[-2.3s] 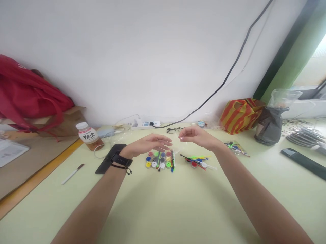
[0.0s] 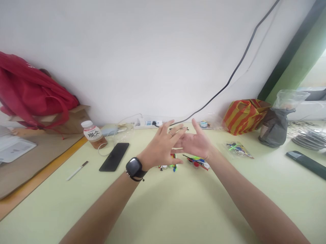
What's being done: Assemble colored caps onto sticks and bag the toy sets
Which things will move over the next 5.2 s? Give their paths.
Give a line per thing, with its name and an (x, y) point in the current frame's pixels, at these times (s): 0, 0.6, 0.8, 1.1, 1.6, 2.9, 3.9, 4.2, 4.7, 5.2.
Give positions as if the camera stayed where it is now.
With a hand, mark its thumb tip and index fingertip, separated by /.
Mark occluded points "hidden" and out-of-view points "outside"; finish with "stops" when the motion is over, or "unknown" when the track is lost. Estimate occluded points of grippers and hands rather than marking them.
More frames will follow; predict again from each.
clear plastic bag: (181, 142) (173, 137) (172, 140) (172, 141) (172, 141) (174, 143) (175, 142) (174, 143) (171, 146) (173, 142)
green cap on stick: (197, 158) (197, 158) (197, 158) (196, 156) (196, 129) (161, 153) hidden hidden hidden hidden
yellow cap on stick: (202, 161) (202, 161) (202, 161) (202, 161) (202, 161) (202, 150) (188, 131) (179, 140) (175, 147) (166, 147)
left hand: (185, 162)/(188, 130) (169, 150)/(170, 127) (167, 149)/(167, 130) (169, 150)/(171, 134) (167, 147)/(173, 136) (170, 148)/(179, 141) (172, 150)/(181, 140) (173, 149)/(182, 141) (175, 150)/(185, 141) (168, 134)/(178, 142)
right hand: (192, 119)/(171, 136) (193, 132)/(188, 135) (196, 153)/(193, 153) (197, 159)/(197, 159) (198, 125)/(197, 122) (199, 150)/(196, 148) (193, 122)/(194, 121) (181, 131)/(183, 133) (175, 140)/(177, 142) (188, 140)/(185, 139)

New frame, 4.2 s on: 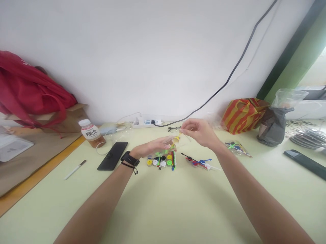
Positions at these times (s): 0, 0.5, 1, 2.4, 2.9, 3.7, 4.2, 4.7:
clear plastic bag: (172, 142) (170, 145) (172, 141) (177, 147) (175, 142) stops
yellow cap on stick: (177, 139) (173, 146) (164, 146) (165, 143) (164, 139) (163, 133) stops
black cap on stick: (190, 158) (190, 158) (190, 158) (195, 124) (187, 136) (174, 145) (171, 146) (171, 148)
red cap on stick: (195, 163) (195, 163) (195, 163) (195, 163) (195, 163) (195, 163) (192, 159) (201, 126)
left hand: (172, 148)/(181, 140) (174, 149)/(183, 140) (166, 133)/(176, 141) (172, 150)/(171, 151) (172, 144)/(172, 143) (170, 138)/(171, 135) (170, 137)/(170, 135) (170, 138)/(170, 138)
right hand: (180, 131)/(182, 132) (174, 139)/(176, 141) (186, 139)/(184, 138) (200, 117)/(201, 116) (192, 131)/(196, 132) (194, 139)/(195, 140) (188, 157)/(188, 157) (204, 119)/(207, 119)

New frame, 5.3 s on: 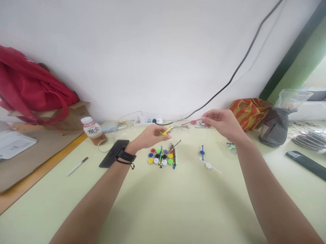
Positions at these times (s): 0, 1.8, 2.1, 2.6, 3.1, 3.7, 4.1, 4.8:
yellow cap on stick: (165, 133) (166, 132) (166, 131) (166, 130) (166, 130) (171, 132) (172, 133) (176, 135)
black cap on stick: (172, 146) (173, 142) (173, 141) (173, 145) (173, 147) (177, 151) (181, 147) (188, 143)
red cap on stick: (193, 123) (181, 135) (177, 138) (176, 140) (176, 142) (181, 146) (183, 142) (189, 139)
blue cap on stick: (202, 152) (202, 152) (202, 152) (202, 153) (201, 122) (198, 117) (184, 130) (181, 140)
left hand: (172, 137)/(172, 136) (174, 138)/(173, 134) (174, 137)/(174, 132) (172, 134)/(171, 134) (170, 131)/(170, 135) (175, 137)/(175, 139) (177, 138)/(176, 136) (180, 137)/(182, 132)
right hand: (201, 119)/(203, 121) (189, 128)/(190, 132) (185, 129)/(187, 133) (198, 146)/(203, 144) (206, 117)/(209, 117) (206, 108)/(207, 112) (189, 119)/(193, 126) (189, 125)/(189, 131)

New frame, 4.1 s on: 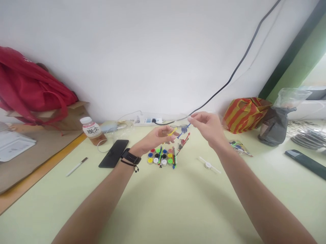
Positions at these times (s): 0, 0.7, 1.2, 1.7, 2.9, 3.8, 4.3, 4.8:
clear plastic bag: (180, 139) (181, 136) (181, 139) (181, 134) (188, 149) (185, 144) (184, 143) (185, 145)
yellow cap on stick: (172, 133) (175, 134) (172, 139) (174, 139) (184, 153) hidden hidden hidden
black cap on stick: (180, 146) (187, 142) (187, 148) (186, 144) hidden hidden hidden hidden
red cap on stick: (183, 142) (188, 138) (183, 144) (185, 139) (190, 154) hidden hidden hidden
blue cap on stick: (184, 129) (181, 140) (179, 142) (180, 139) (188, 147) hidden hidden hidden
white cap on stick: (208, 165) (208, 165) (208, 165) (208, 165) (208, 163) (189, 134) (184, 145) (183, 148)
left hand: (177, 138)/(175, 136) (179, 137)/(182, 132) (181, 147)/(184, 129) (187, 146)/(189, 138) (196, 162)/(195, 149) (196, 155)/(193, 150) (193, 148)/(190, 144) unknown
right hand: (189, 119)/(193, 126) (188, 125)/(188, 131) (189, 126)/(192, 132) (189, 121)/(188, 125) (206, 165)/(204, 161) (193, 129)/(194, 130) (191, 134)/(188, 135) (182, 142)/(195, 153)

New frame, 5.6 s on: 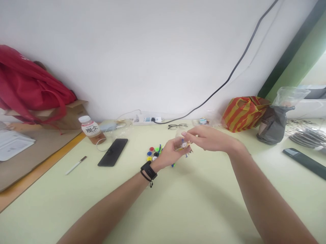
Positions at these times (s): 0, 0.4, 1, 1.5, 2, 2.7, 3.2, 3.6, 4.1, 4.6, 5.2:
clear plastic bag: (183, 143) (182, 140) (176, 138) (176, 138) (174, 136) (173, 138) (173, 138) (173, 136) (171, 134) (170, 133) (172, 145)
yellow cap on stick: hidden hidden (172, 142) (172, 143) (170, 141) hidden hidden (171, 143) (166, 137) (167, 141) (168, 146)
black cap on stick: hidden (188, 148) (181, 144) (183, 145) (180, 143) (177, 145) (178, 145) (178, 142) (176, 139) (176, 144) (177, 150)
red cap on stick: hidden (188, 143) (181, 140) (182, 140) (179, 138) (177, 141) (177, 140) (177, 137) (175, 134) (176, 139) (178, 145)
blue cap on stick: hidden (182, 148) (177, 142) (178, 142) (175, 141) (173, 142) (173, 142) (173, 139) (171, 136) (171, 143) (171, 151)
left hand: (194, 149)/(193, 146) (189, 145)/(189, 134) (172, 128)/(171, 127) (166, 125)/(169, 126) (168, 127)/(167, 126) (168, 130)/(167, 128) (165, 128)/(166, 127) (168, 129)/(167, 125) (163, 125)/(165, 125) (170, 130)/(171, 129) (175, 136)/(175, 138)
right hand: (182, 136)/(194, 147) (185, 130)/(185, 118) (187, 127)/(185, 127) (191, 123)/(187, 125) (184, 126)/(184, 124) (181, 131)/(181, 128) (185, 128)/(183, 127) (181, 127)/(181, 123) (185, 125)/(182, 125) (182, 129)/(178, 123) (177, 137)/(179, 142)

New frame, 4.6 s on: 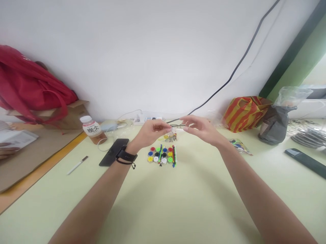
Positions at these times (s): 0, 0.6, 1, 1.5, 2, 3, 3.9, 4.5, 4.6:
clear plastic bag: (172, 133) (174, 145) (174, 153) (192, 150) (215, 151) (239, 153) (239, 149) stops
green cap on stick: hidden hidden (165, 153) (189, 152) hidden hidden hidden hidden hidden
yellow cap on stick: (168, 141) (169, 146) (176, 149) (185, 152) hidden hidden hidden hidden hidden
black cap on stick: (178, 144) (179, 150) (176, 160) (196, 155) hidden hidden hidden hidden hidden
red cap on stick: (178, 139) (179, 145) (178, 154) (196, 150) hidden hidden hidden hidden hidden
blue cap on stick: (172, 143) (173, 151) (172, 154) (191, 151) hidden hidden hidden hidden hidden
left hand: (172, 130)/(173, 129) (177, 136)/(176, 138) (173, 140)/(169, 141) (175, 141)/(172, 142) (168, 146)/(172, 145) (167, 145)/(169, 142) (161, 155)/(166, 148) stops
right hand: (183, 130)/(180, 123) (178, 137)/(181, 142) (182, 142)/(180, 146) (198, 141)/(197, 144) (232, 169)/(226, 172) (229, 151)/(234, 142) (165, 160)/(162, 160) (167, 163)/(164, 162) (168, 163)/(166, 163)

